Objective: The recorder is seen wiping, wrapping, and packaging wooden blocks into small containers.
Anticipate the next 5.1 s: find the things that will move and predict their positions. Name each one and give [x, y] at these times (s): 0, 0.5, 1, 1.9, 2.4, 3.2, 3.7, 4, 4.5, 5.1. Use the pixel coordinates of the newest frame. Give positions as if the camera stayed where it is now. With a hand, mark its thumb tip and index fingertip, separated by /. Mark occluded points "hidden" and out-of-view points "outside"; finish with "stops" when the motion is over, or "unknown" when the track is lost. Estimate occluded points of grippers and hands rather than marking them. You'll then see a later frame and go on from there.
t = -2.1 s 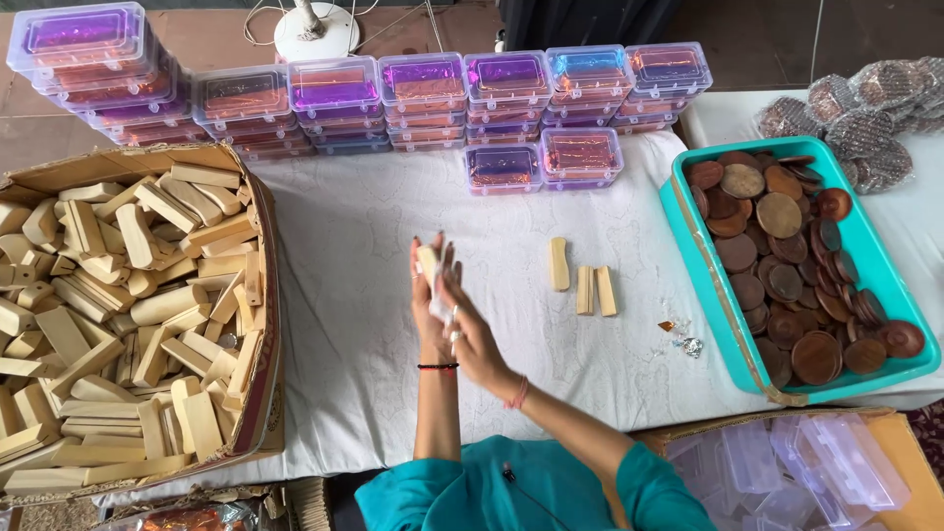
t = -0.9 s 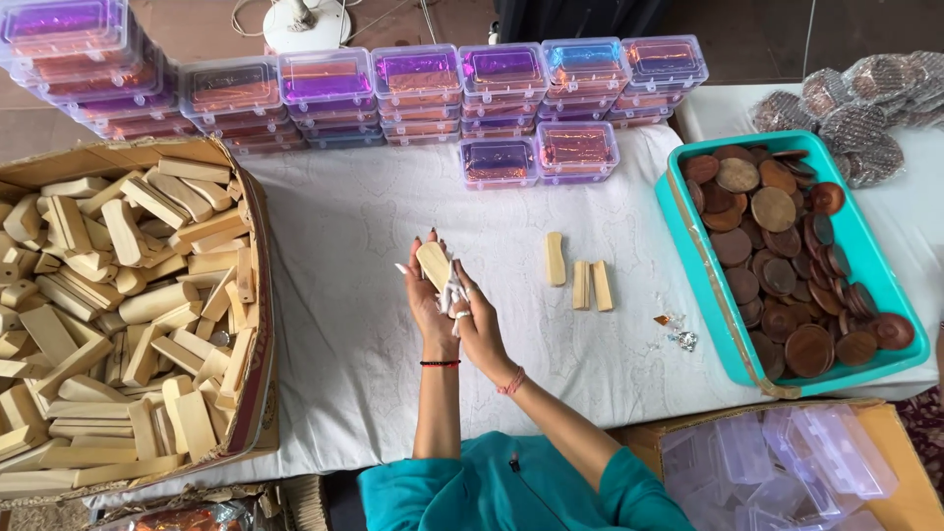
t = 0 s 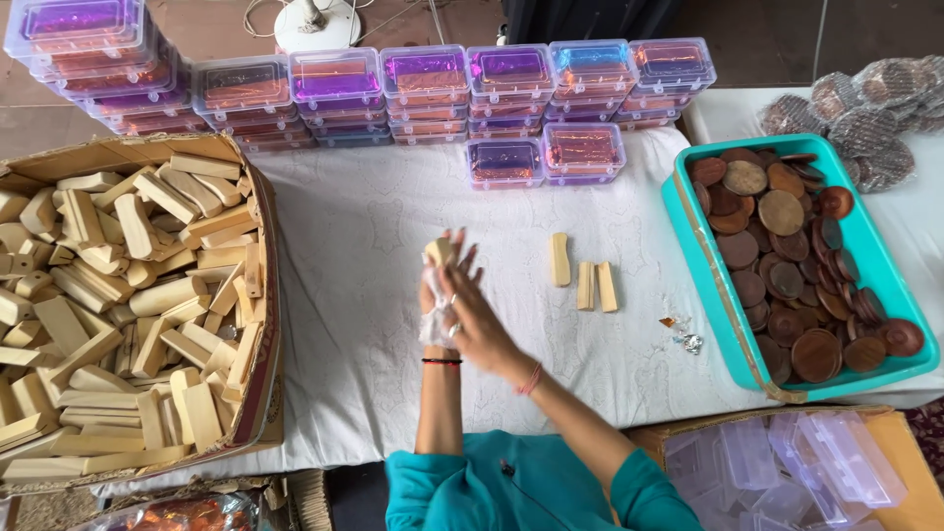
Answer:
pale wooden block: [440, 255] [448, 268] [448, 283] [494, 317] [514, 287] [457, 273] [504, 328] [539, 269] [561, 254] [561, 254]
white wiping cloth: [438, 307] [462, 313] [466, 321] [475, 273] [526, 230] [505, 324] [535, 352] [561, 288] [576, 287] [594, 287]
left hand: [430, 257]/[449, 232] [428, 259]/[445, 236] [424, 270]/[432, 252] [446, 265]/[482, 264] [499, 267]/[508, 306] [451, 267]/[458, 296] [489, 322]/[500, 315] [519, 310]/[516, 265] [492, 304]/[476, 285] [491, 303]/[471, 288]
right hand: [447, 309]/[439, 263] [473, 299]/[464, 280] [478, 320]/[473, 294] [476, 274]/[466, 261] [531, 220]/[504, 219] [511, 325]/[501, 315] [519, 323]/[510, 333] [534, 297]/[543, 294] [543, 271]/[571, 265] [576, 287]/[595, 277]

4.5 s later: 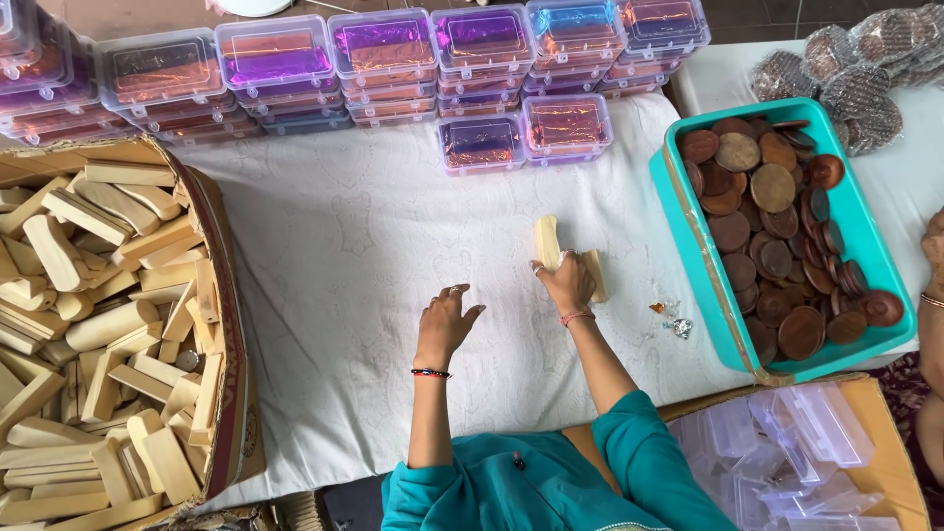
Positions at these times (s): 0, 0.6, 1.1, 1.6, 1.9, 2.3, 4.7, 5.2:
white wiping cloth: [569, 283] [588, 281] [598, 293] [624, 291] [626, 291] [598, 274] hidden [601, 324]
pair of pale wooden blocks: [593, 273] [589, 265] [593, 267] [612, 268] [611, 268] [586, 254] [604, 264] [604, 264]
left hand: [482, 309]/[463, 288] [480, 307]/[458, 289] [475, 305]/[453, 288] [476, 308]/[453, 291] [476, 310]/[453, 293] [475, 311]/[450, 295] [520, 339]/[496, 321] [430, 292]/[494, 289]
right hand: [533, 264]/[562, 255] [569, 282]/[589, 269] [586, 290]/[604, 285] [617, 292]/[632, 282] [613, 292]/[630, 278] [588, 275]/[603, 264] unknown

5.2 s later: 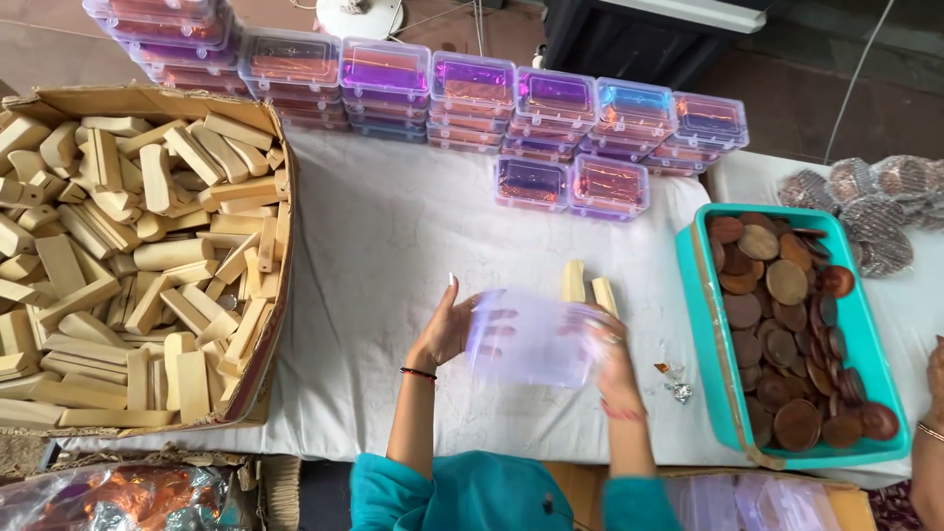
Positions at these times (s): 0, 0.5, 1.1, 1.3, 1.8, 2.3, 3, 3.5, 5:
white wiping cloth: [593, 339] [554, 280] [443, 341] [484, 291] [483, 274] [472, 290] [443, 348] [435, 349] [502, 276]
empty translucent purple plastic box: [528, 339] [504, 339] [481, 307] [478, 319] [476, 329] [466, 341] [466, 301] [461, 300] [477, 337]
left hand: [452, 277]/[505, 294] [477, 287]/[528, 306] [446, 275]/[495, 282] [449, 276]/[485, 279] [457, 280]/[488, 275] [446, 291]/[472, 276] [429, 271]/[475, 261] [426, 272]/[469, 258] [460, 280]/[502, 286]
right hand: [589, 323]/[575, 304] [570, 265]/[586, 255] [444, 364]/[447, 333] [485, 302]/[477, 273] [506, 287]/[505, 249] [495, 312]/[483, 287] [468, 384]/[440, 352] [466, 379]/[444, 342] [511, 302]/[516, 258]

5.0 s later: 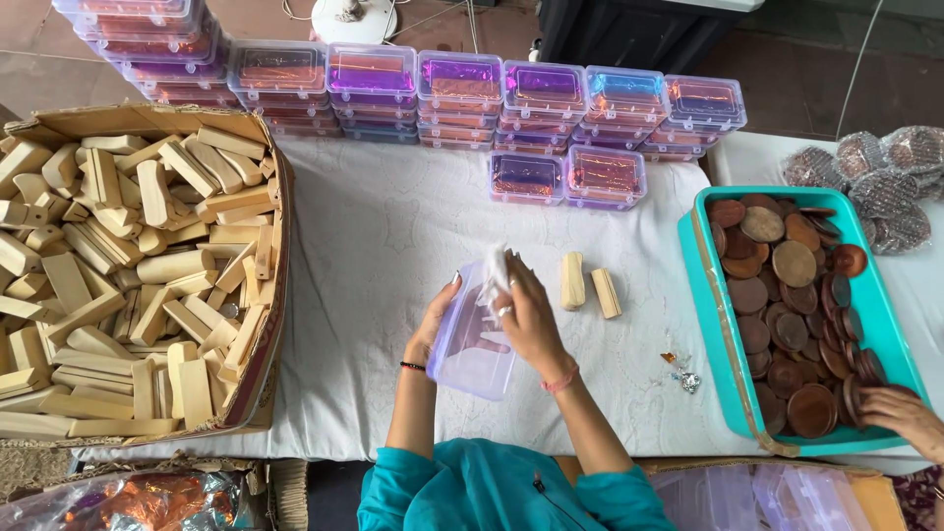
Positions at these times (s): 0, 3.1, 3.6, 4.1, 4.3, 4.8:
empty translucent purple plastic box: [475, 335] [477, 308] [477, 308] [485, 295] [487, 296] [493, 294]
left hand: [454, 279]/[498, 282] [454, 317]/[406, 283] [462, 363]/[430, 285] [471, 340]/[442, 274] [475, 333]/[448, 270] [478, 311]/[450, 273]

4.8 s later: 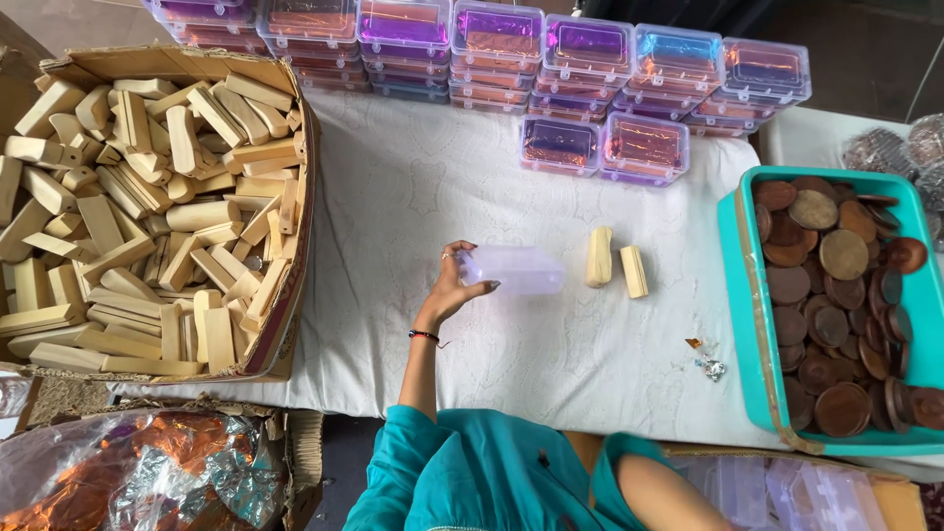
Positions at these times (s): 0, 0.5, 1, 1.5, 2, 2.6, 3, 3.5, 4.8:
white wiping cloth: hidden [545, 248] [492, 241] [557, 206] [556, 203] [618, 201] [610, 220] [546, 248] [558, 227]
empty translucent purple plastic box: [512, 270] [505, 263] [538, 222] [514, 223] [516, 222] [531, 230] [521, 233] [518, 248] [520, 249]
left hand: [496, 285]/[470, 245] [492, 265]/[476, 246] [459, 246]/[502, 243] [453, 241]/[500, 246] [454, 239]/[510, 247] [476, 244]/[515, 255] [468, 244]/[498, 245] [479, 249]/[496, 246] [484, 250]/[507, 252]
right hand: [564, 303]/[564, 280] [535, 288]/[532, 252] [503, 287]/[487, 262] [538, 252]/[535, 228] [533, 244]/[526, 215] [565, 227]/[595, 187] [606, 217]/[625, 198] [534, 242]/[545, 224] [572, 244]/[574, 216]

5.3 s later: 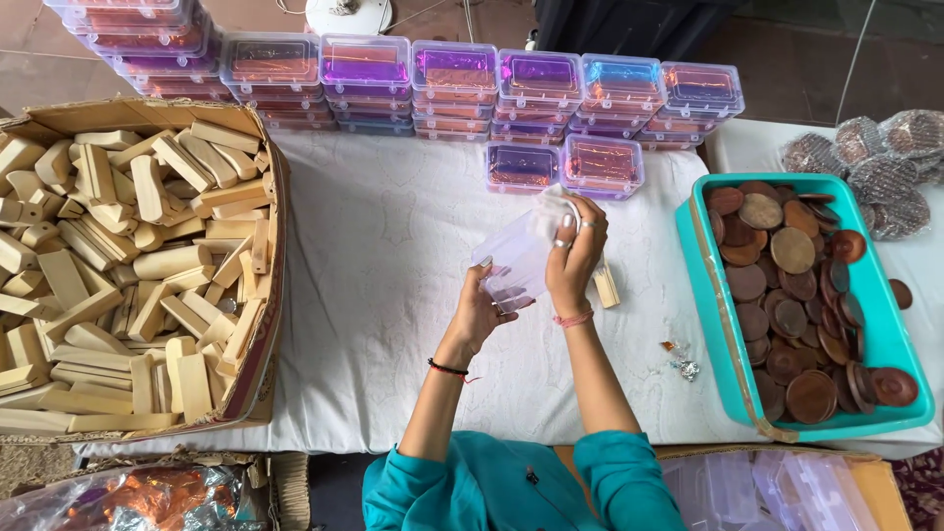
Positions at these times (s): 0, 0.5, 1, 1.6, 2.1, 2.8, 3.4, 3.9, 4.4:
white wiping cloth: [552, 215] [557, 237] [502, 296] [492, 262] [489, 304] [523, 225] [498, 226] [496, 225] [506, 238]
empty translucent purple plastic box: [519, 258] [516, 231] [493, 237] [497, 255] [491, 267] [490, 282] [502, 287] [500, 288] [468, 275]
left hand: [485, 266]/[511, 268] [479, 267]/[511, 261] [472, 270]/[445, 248] [479, 290]/[434, 229] [440, 253]/[455, 259] [436, 253]/[463, 251] [465, 259]/[484, 264] [463, 257]/[482, 260] [414, 250]/[438, 243]
right hand: [570, 221]/[571, 199] [550, 254]/[555, 231] [519, 299]/[512, 285] [511, 291]/[507, 262] [509, 301]/[506, 285] [519, 262]/[517, 245] [511, 254]/[506, 233] [518, 250]/[510, 231] [503, 271]/[495, 258]

